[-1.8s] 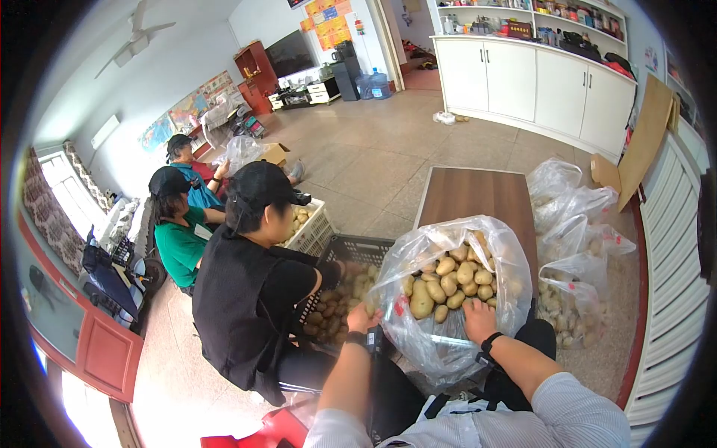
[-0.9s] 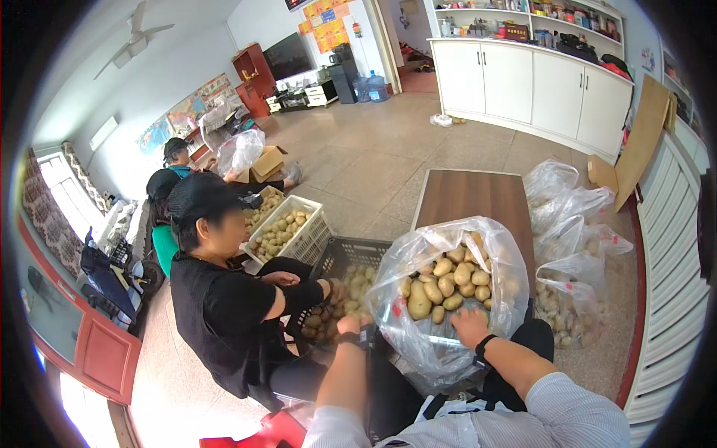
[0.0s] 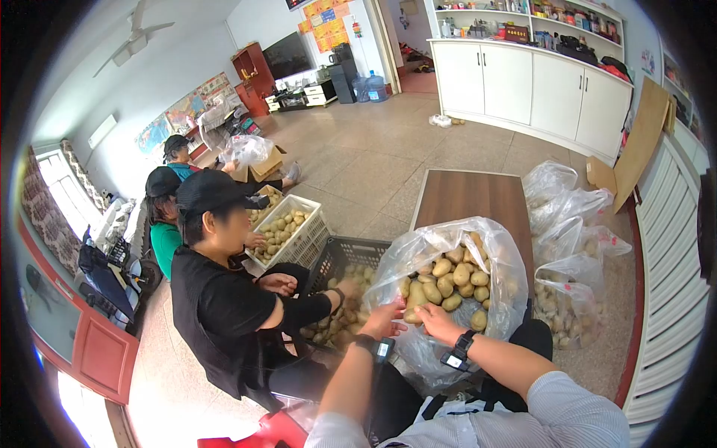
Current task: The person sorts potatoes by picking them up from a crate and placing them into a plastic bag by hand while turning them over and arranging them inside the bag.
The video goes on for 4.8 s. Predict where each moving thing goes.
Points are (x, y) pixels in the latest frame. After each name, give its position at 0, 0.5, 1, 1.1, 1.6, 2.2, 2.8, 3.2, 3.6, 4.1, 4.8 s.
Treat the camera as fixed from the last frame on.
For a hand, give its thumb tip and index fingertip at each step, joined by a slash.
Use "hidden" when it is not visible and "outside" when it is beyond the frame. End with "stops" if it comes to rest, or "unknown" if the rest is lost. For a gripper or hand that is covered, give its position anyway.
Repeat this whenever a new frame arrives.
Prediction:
yellow potato: (414, 316) (396, 312) (370, 309) (366, 311) hidden hidden hidden hidden hidden hidden hidden
yellow potato: (478, 320) (478, 320) hidden hidden hidden hidden (468, 319) (458, 321) (419, 315) (398, 310) (368, 310)
left hand: (398, 303)/(404, 307) (394, 302)/(400, 304) (374, 310)/(370, 307) (368, 309)/(366, 310) (361, 312)/(366, 316) (356, 318)/(355, 320) (356, 319)/(352, 319) (368, 303)/(370, 303) (409, 304)/(413, 307) (399, 300)/(401, 303) (371, 306)/(368, 305)
right hand: (417, 309)/(417, 312) (431, 322)/(436, 311) (474, 326)/(475, 313) (476, 326)/(478, 314) (479, 326)/(479, 316) (471, 332)/(469, 323) (463, 326)/(466, 311) (462, 314)/(457, 315) (426, 304)/(420, 316) (443, 320)/(449, 314) (477, 327)/(489, 313)

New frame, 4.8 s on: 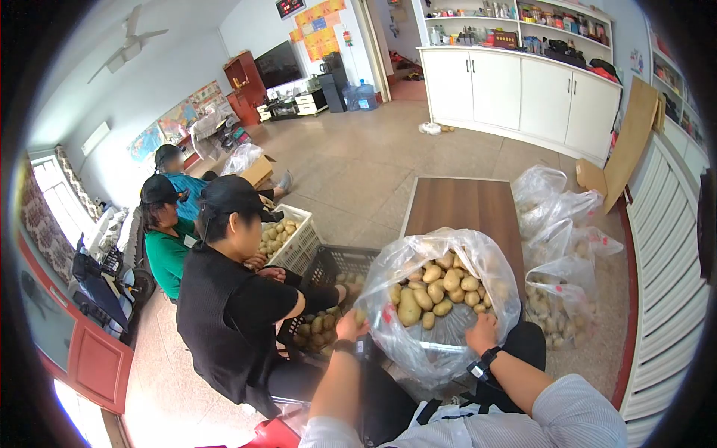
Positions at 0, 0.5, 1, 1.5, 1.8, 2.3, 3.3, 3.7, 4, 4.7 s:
yellow potato: (479, 308) (479, 308) (471, 313) (462, 318) (457, 321) (415, 319) (361, 315) (355, 320) hidden hidden
left hand: (362, 314)/(360, 313) (361, 325)/(358, 327) (354, 331)/(348, 330) (349, 313)/(353, 314) (358, 312)/(360, 311) (391, 309)/(394, 312) (356, 310)/(359, 308) (352, 314)/(359, 316) (358, 322)/(358, 326) (347, 313)/(352, 316)
right hand: (468, 332)/(480, 317) (468, 336)/(474, 321) (461, 340)/(461, 324) (461, 339)/(459, 326) (454, 330)/(458, 314) (420, 315)/(417, 317) (461, 315)/(465, 297) (466, 313)/(470, 297) (468, 314)/(469, 300) (466, 326)/(462, 316)

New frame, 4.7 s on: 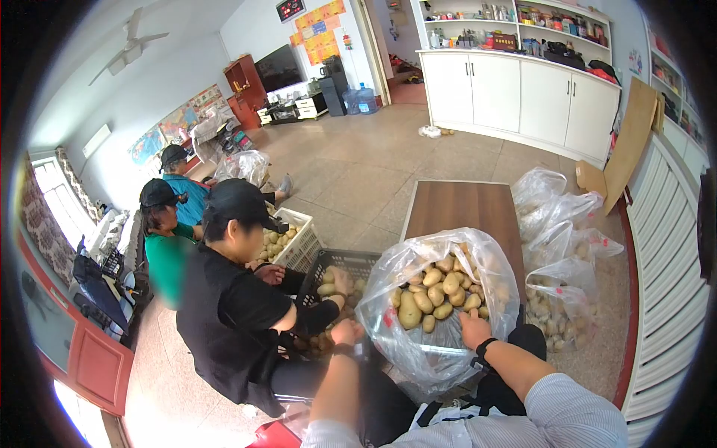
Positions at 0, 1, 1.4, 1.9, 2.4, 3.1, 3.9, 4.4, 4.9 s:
yellow potato: (473, 314) (420, 322) (397, 322) (362, 315) (352, 321) (349, 320) hidden hidden hidden
yellow potato: (443, 311) (443, 311) (443, 311) (443, 311) (443, 312) (446, 317) (452, 322) (455, 324) (409, 324)
left hand: (348, 317)/(352, 320) (389, 312)/(392, 315) (394, 310)/(400, 315) (351, 307)/(361, 310) (344, 315)/(350, 317) (341, 318)/(345, 316) (346, 317)/(342, 321) (361, 311)/(362, 308) (390, 311)/(393, 313)
right hand: (467, 329)/(462, 319) (423, 312)/(419, 324) (405, 317)/(405, 320) (447, 328)/(443, 312) (445, 324)/(441, 318) (451, 334)/(446, 321) (452, 335)/(447, 326) (452, 332)/(454, 321) (409, 318)/(410, 321)

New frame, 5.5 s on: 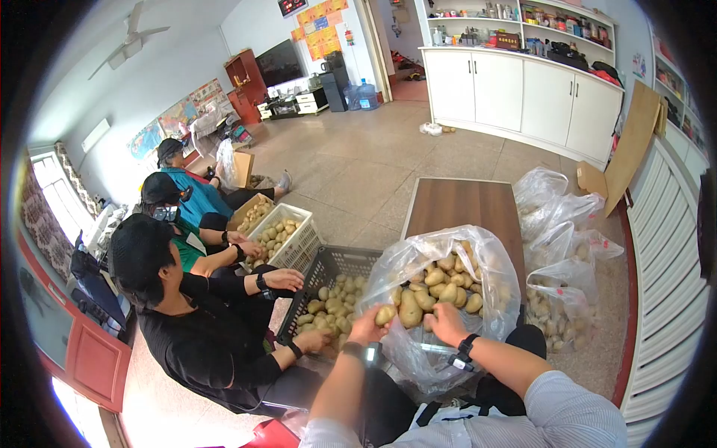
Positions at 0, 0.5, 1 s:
yellow potato: (384, 315) (351, 315) (346, 320)
left hand: (379, 305)/(388, 307) (341, 313)/(348, 311) (338, 317)/(347, 317)
right hand: (428, 317)/(436, 309) (472, 309)/(481, 289) (474, 315)/(478, 296)

